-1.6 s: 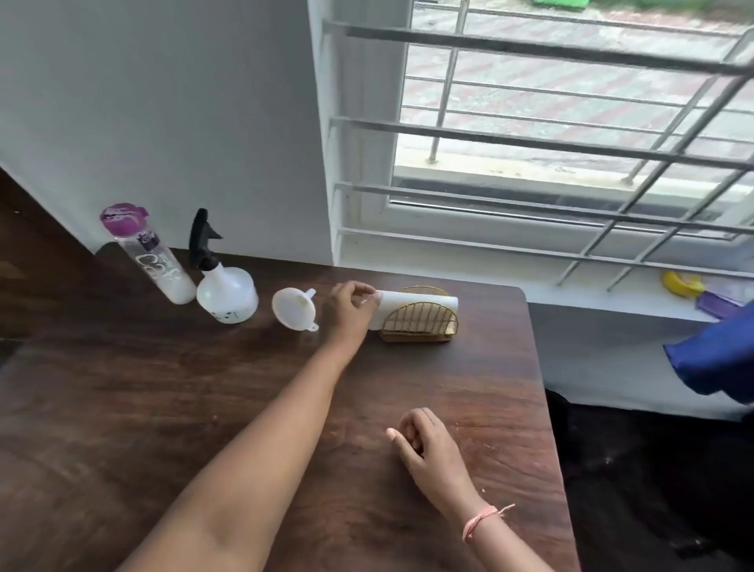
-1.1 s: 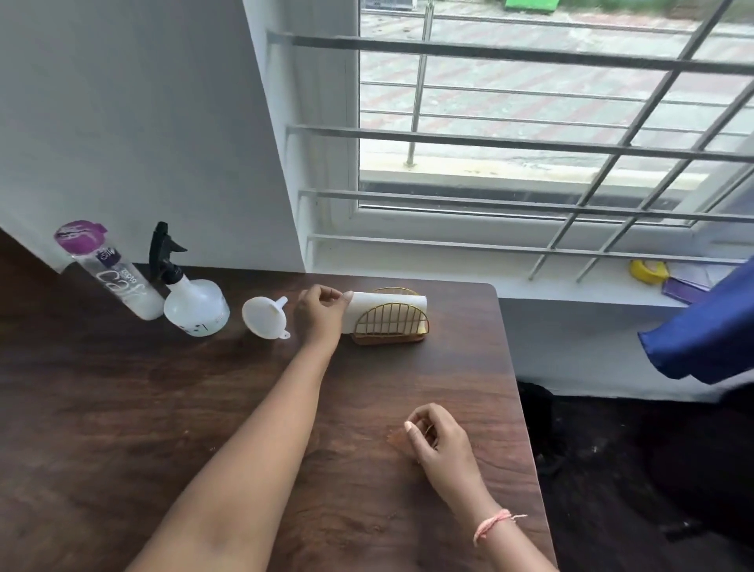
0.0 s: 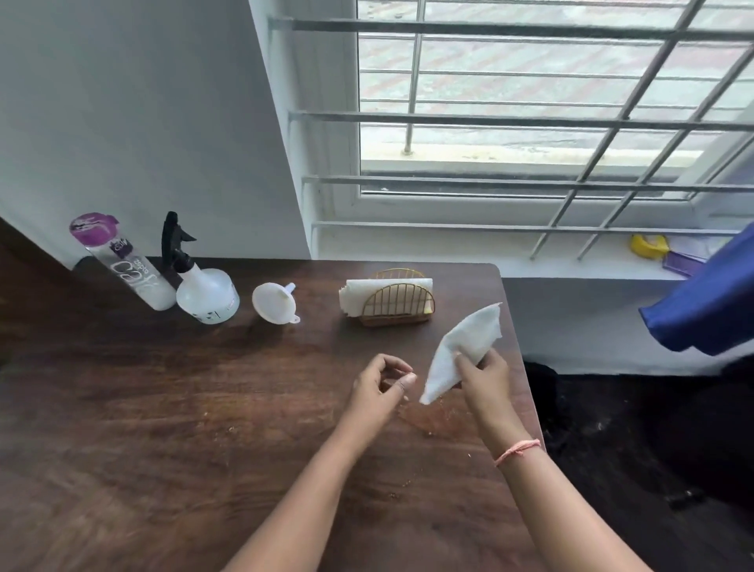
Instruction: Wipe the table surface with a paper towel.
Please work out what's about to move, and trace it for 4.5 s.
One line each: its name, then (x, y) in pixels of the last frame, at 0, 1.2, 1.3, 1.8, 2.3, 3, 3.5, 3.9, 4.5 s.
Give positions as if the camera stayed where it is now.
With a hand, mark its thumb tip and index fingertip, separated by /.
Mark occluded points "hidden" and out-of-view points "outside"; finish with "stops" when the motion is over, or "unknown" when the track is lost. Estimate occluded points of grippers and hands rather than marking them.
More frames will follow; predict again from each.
white paper towel: (462, 349) (468, 407) (374, 444) (487, 404) (400, 429) (346, 414) (242, 468) (347, 384) (312, 383)
left hand: (412, 378)/(408, 375) (350, 390)/(360, 383) (333, 382)/(341, 374) (292, 377)/(300, 367) (282, 387)/(291, 377) (250, 388)/(260, 379) (213, 371)/(226, 364) (273, 378)/(285, 365) (287, 383)/(302, 374)
right hand: (458, 355)/(453, 351) (458, 435)/(450, 409) (382, 483)/(364, 450) (487, 420)/(489, 390) (414, 452)/(401, 424) (373, 451)/(357, 421) (237, 488)/(248, 496) (355, 373)/(338, 361) (324, 380)/(309, 363)

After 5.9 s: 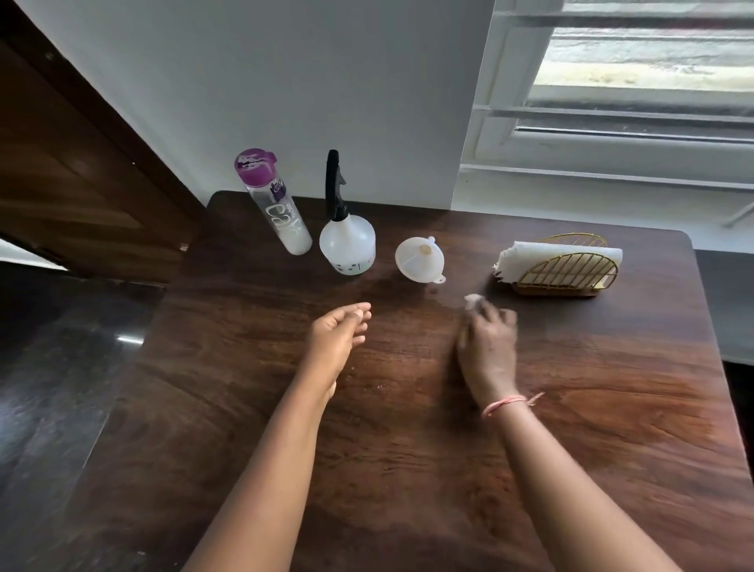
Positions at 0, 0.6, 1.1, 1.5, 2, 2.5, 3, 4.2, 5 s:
white paper towel: (474, 303) (396, 308) (442, 337) (274, 413) (416, 456) (457, 512) (255, 472) (264, 329) (212, 325)
left hand: (357, 310)/(368, 304) (288, 315)/(297, 306) (284, 300)/(293, 293) (297, 317)/(306, 313) (249, 394)/(258, 388) (162, 449)/(177, 437) (137, 398)/(150, 390) (151, 287)/(160, 283) (179, 270)/(190, 266)
right hand: (475, 329)/(472, 309) (403, 342)/(393, 318) (452, 364)/(440, 346) (276, 418)/(277, 422) (415, 477)/(411, 464) (458, 533)/(453, 520) (259, 484)/(253, 481) (269, 345)/(265, 336) (221, 336)/(216, 330)

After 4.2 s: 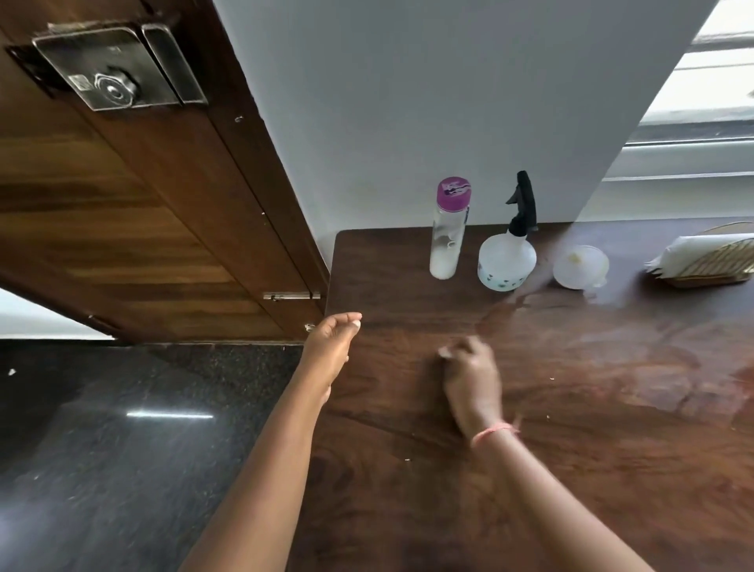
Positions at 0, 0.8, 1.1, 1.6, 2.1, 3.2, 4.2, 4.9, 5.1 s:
white paper towel: (447, 351) (396, 353) (382, 407) (411, 469) (581, 392) (564, 404) (509, 447) (517, 449) (505, 447)
left hand: (355, 319)/(362, 315) (374, 300)/(379, 296) (375, 312)/(381, 307) (378, 347)/(384, 343) (378, 358)/(385, 351) (386, 368)/(393, 364) (512, 473)/(510, 435) (481, 429)/(489, 426) (455, 423)/(468, 418)
right hand: (457, 367)/(447, 358) (413, 363)/(396, 359) (404, 412)/(380, 411) (424, 470)/(405, 474) (584, 407)/(578, 389) (578, 425)/(559, 408) (520, 447)/(500, 431) (527, 454)/(517, 449) (523, 450)/(503, 448)

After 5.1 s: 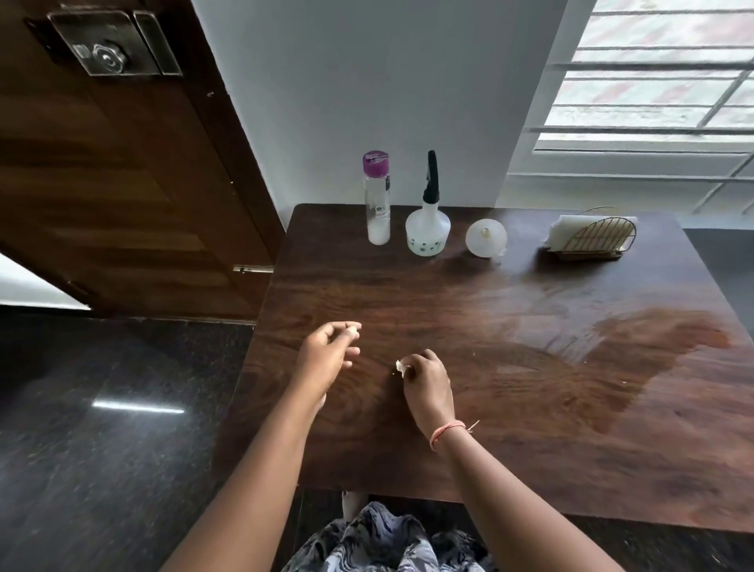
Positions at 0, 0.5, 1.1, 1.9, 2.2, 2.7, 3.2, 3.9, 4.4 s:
white paper towel: (401, 367) (369, 382) (489, 353) (445, 379) (517, 398) (598, 363) (577, 360) (715, 379) outside
left hand: (350, 330)/(360, 327) (347, 329)/(357, 326) (365, 333)/(374, 330) (452, 384)/(451, 369) (517, 400)/(515, 377) (571, 335)/(567, 335) (560, 309)/(557, 309) (651, 340)/(644, 334) outside
right hand: (414, 368)/(399, 368) (372, 382)/(368, 385) (493, 360)/(488, 353) (442, 378)/(444, 374) (517, 402)/(519, 385) (596, 365)/(598, 364) (579, 358)/(578, 360) (709, 382)/(715, 382) outside

